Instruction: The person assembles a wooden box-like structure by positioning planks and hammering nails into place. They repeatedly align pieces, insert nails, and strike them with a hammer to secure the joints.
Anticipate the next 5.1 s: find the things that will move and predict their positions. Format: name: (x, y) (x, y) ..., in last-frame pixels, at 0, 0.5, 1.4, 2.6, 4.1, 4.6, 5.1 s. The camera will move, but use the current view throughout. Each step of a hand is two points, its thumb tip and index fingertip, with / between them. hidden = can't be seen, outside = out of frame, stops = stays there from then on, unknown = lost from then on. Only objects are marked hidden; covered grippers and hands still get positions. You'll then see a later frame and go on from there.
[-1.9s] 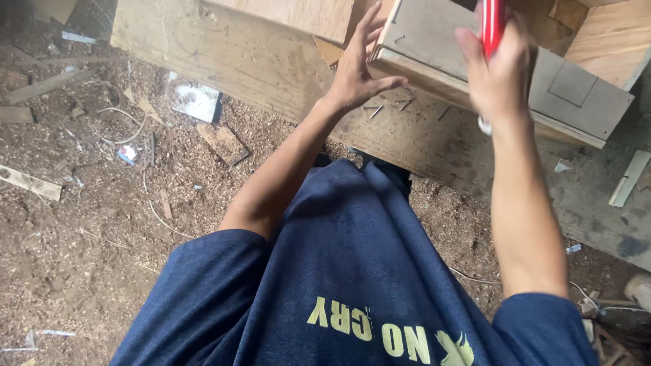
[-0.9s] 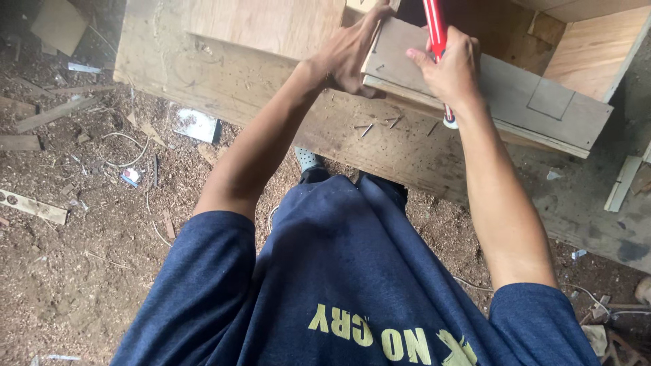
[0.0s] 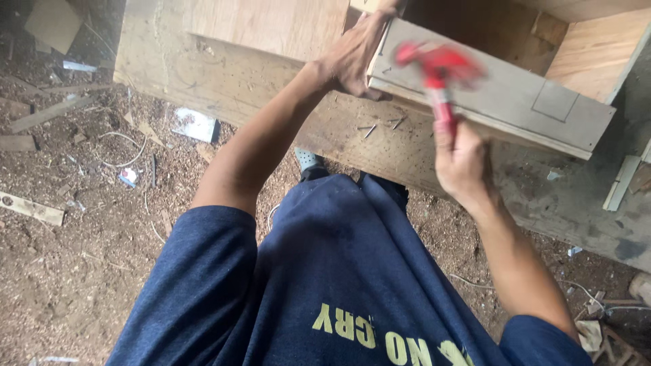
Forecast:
red claw hammer: (441, 104) (493, 106) (479, 84) outside outside outside outside
left hand: (385, 93)/(394, 8) (387, 93)/(394, 9) (385, 87)/outside (394, 24)/(369, 41) (390, 32)/(369, 46) (385, 31)/(366, 44) (392, 34)/(371, 46)
right hand: (442, 118)/(442, 135) (474, 119)/(471, 107) (474, 109)/(469, 120) (416, 24)/(438, 13) (459, 15)/(474, 3) (448, 12)/(465, 22) (466, 34)/(456, 41)

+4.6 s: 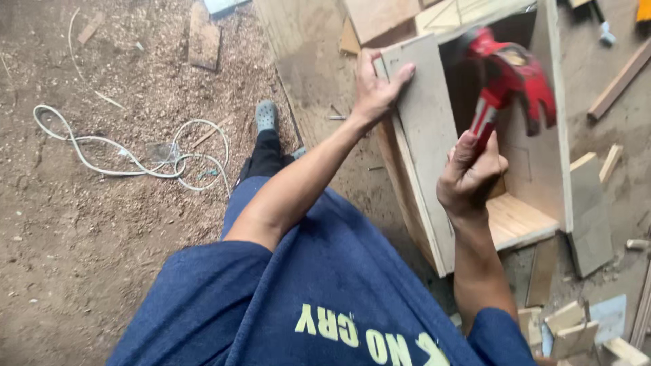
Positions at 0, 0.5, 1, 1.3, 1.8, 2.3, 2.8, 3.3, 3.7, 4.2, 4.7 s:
red claw hammer: (485, 117) (477, 129) (453, 115) (453, 107) (429, 114) (423, 119) (425, 121) (413, 126) (471, 128) (444, 180) (414, 180)
left hand: (413, 75)/(389, 61) (412, 81)/(389, 67) (416, 91)/(377, 55) (419, 90)/(379, 52) (418, 90)/(381, 58) (416, 95)/(380, 61) (411, 96)/(380, 64) (408, 97)/(374, 65) (411, 101)/(379, 65) (418, 120)/(411, 67) (429, 147)/(436, 104)
right hand: (475, 137)/(468, 148) (454, 149)/(444, 144) (450, 135)/(451, 154) (451, 134)/(449, 145) (433, 129)/(439, 136) (427, 134)/(434, 137) (427, 141)/(434, 138) (416, 134)/(426, 145) (457, 145)/(452, 153) (441, 185)/(419, 187) (409, 185)/(390, 184)

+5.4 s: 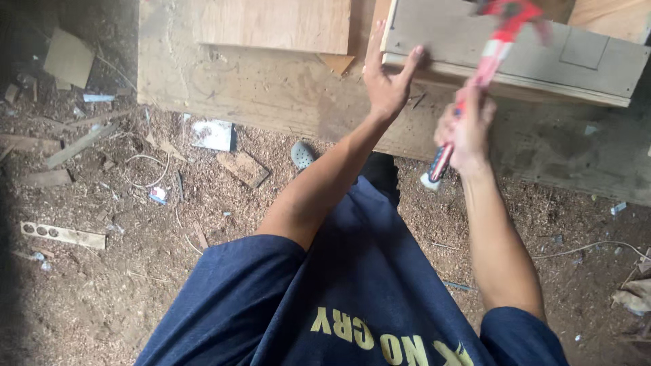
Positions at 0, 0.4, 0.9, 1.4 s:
red claw hammer: (482, 75) (442, 81) (438, 74) (419, 77)
left hand: (413, 54)/(379, 27) (415, 47)/(378, 17) (414, 41)/(376, 9) (415, 42)/(377, 10)
right hand: (463, 87)/(449, 112) (444, 88)/(440, 110) (453, 69)/(444, 97) (421, 79)/(427, 96)

